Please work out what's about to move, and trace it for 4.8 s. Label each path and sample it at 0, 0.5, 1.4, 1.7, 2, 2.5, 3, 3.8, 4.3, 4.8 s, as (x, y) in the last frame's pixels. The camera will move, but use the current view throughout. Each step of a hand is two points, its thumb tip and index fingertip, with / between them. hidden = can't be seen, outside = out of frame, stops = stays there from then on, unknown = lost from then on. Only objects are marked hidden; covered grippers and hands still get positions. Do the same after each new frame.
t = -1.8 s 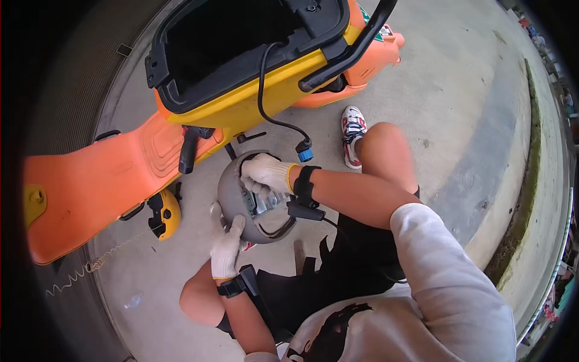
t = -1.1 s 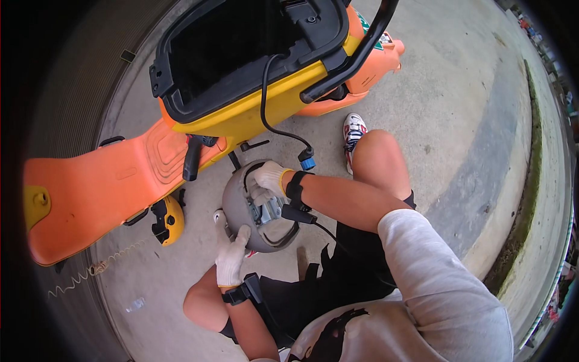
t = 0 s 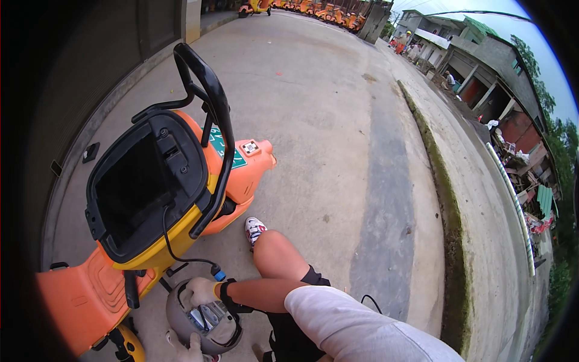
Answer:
left hand: (193, 335)/(172, 330) (200, 337)/(169, 334) (194, 340)/(170, 335) (197, 341)/(174, 336) (193, 340)/(173, 336) (197, 344)/(176, 335) (196, 339)/(176, 334) (204, 349)/(163, 335) (204, 347)/(160, 332) (203, 344)/(164, 330)
right hand: (192, 301)/(191, 298) (204, 317)/(190, 314) (216, 339)/(220, 341) (216, 334)/(224, 342) (210, 334)/(223, 350) (207, 337)/(226, 355) (213, 337)/(219, 351) (223, 337)/(225, 344) (219, 338)/(230, 350) (214, 342)/(229, 360)

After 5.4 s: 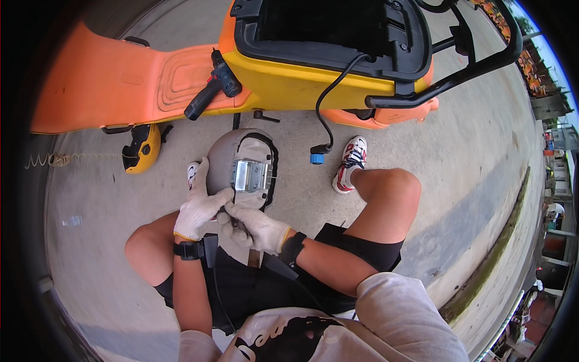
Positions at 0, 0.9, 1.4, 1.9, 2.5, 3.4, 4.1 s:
small metal wrench: (233, 203) (241, 198) (243, 199) (233, 205) (240, 197) (243, 195) (237, 203)
left hand: (230, 194)/(203, 164) (226, 198)/(203, 168) (226, 198)/(203, 168) (224, 201)/(202, 168) (217, 203)/(200, 164) (222, 200)/(203, 163) (223, 205)/(201, 168)
right hand: (227, 203)/(221, 220) (253, 206)/(252, 205) (250, 202)/(247, 218) (235, 211)/(238, 237) (219, 219)/(218, 235) (254, 203)/(254, 205) (239, 207)/(239, 231)

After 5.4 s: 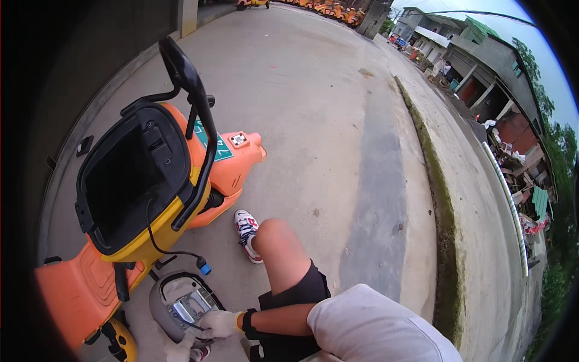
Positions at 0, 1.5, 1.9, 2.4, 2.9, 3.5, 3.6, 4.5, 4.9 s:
gray scooter seat with metal hinge: (186, 308) (181, 310) (182, 309) (177, 313) (184, 296) (183, 300) (184, 300) (179, 307) (178, 307)
small metal wrench: (193, 325) hidden (201, 338) (246, 311) (277, 290) hidden hidden (216, 294) (196, 313)
left hand: (186, 331)/(153, 314) (192, 342)/(161, 328) (189, 333)/(158, 323) (188, 331)/(155, 322) (186, 318)/(153, 304) (179, 323)/(149, 308) (180, 323)/(150, 309) (186, 323)/(151, 312) (194, 332)/(152, 318)
right hand: (202, 341)/(207, 337) (185, 330)/(192, 343) (206, 336)/(211, 343) (264, 297)/(270, 296) (278, 289)/(283, 288) (269, 279)/(271, 282) (270, 278)/(272, 281) (212, 297)/(215, 297) (198, 315)/(200, 324)

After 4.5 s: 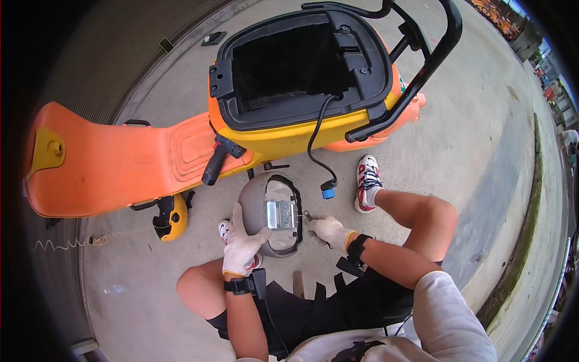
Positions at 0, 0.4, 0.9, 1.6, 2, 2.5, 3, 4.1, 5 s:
small metal wrench: (311, 220) (287, 228) (282, 224) (273, 238) (270, 241) (276, 236) (287, 231) (281, 243) (278, 237)
left hand: (269, 233)/(236, 206) (271, 245)/(234, 211) (268, 244)/(234, 212) (265, 244)/(233, 218) (264, 245)/(235, 219) (263, 244)/(236, 216) (266, 246)/(235, 218) (268, 237)/(242, 206) (271, 232)/(241, 205)
right hand: (307, 221)/(307, 222) (290, 231)/(284, 240) (283, 228)/(276, 238) (271, 236)/(271, 254) (272, 239)/(271, 259) (279, 240)/(275, 258) (302, 236)/(299, 232) (281, 242)/(284, 260) (279, 244)/(284, 251)

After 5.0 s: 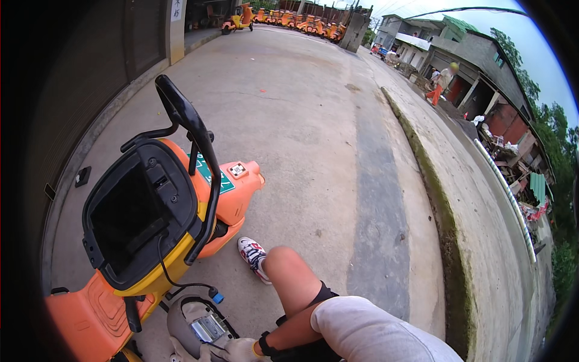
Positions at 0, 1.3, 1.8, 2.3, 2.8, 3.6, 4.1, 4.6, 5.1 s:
gray scooter seat with metal hinge: (201, 329) (200, 335) (200, 336) (199, 336) (196, 336) (198, 342) (199, 339) (198, 337) (200, 332)
small metal wrench: (217, 348) (215, 345) (220, 355) (221, 353) (223, 350) (215, 354) (215, 358) (213, 360) (206, 352)
left hand: (205, 348)/(170, 339) (205, 359)/(174, 348) (205, 360)/(175, 351) (209, 355)/(174, 346) (212, 353)/(175, 344) outside/(175, 358) outside/(175, 356) (205, 359)/(177, 350) (206, 361)/(183, 353)
right hand: (222, 353)/(231, 355) (220, 353)/outside outside (226, 359)/outside (230, 355)/outside (225, 358)/outside (224, 361)/outside outside (201, 357)/outside

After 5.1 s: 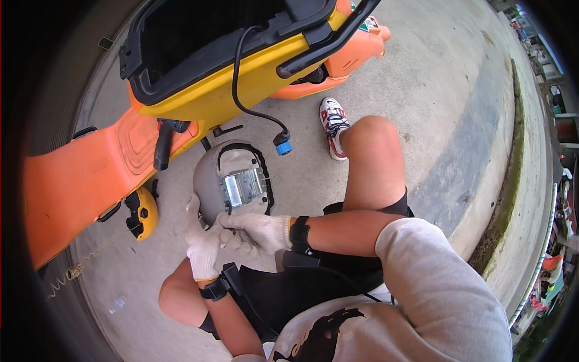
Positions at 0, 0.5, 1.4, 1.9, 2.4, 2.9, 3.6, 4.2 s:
small metal wrench: (230, 213) (225, 215) (229, 213) (231, 217) (234, 215) (234, 209) (229, 199) (227, 186)
left hand: (223, 222)/(201, 206) (217, 222)/(196, 203) (214, 222)/(196, 203) (216, 222)/(196, 203) (220, 221)/(199, 204) (221, 219)/(202, 202) (220, 224)/(194, 199) (232, 232)/(195, 202)
right hand: (220, 218)/(223, 236) (212, 223)/(221, 242) (222, 224)/(229, 237) (223, 225)/(229, 238) (226, 224)/(237, 235) (224, 205)/(228, 214) (226, 207)/(228, 198) (222, 194)/(233, 188)

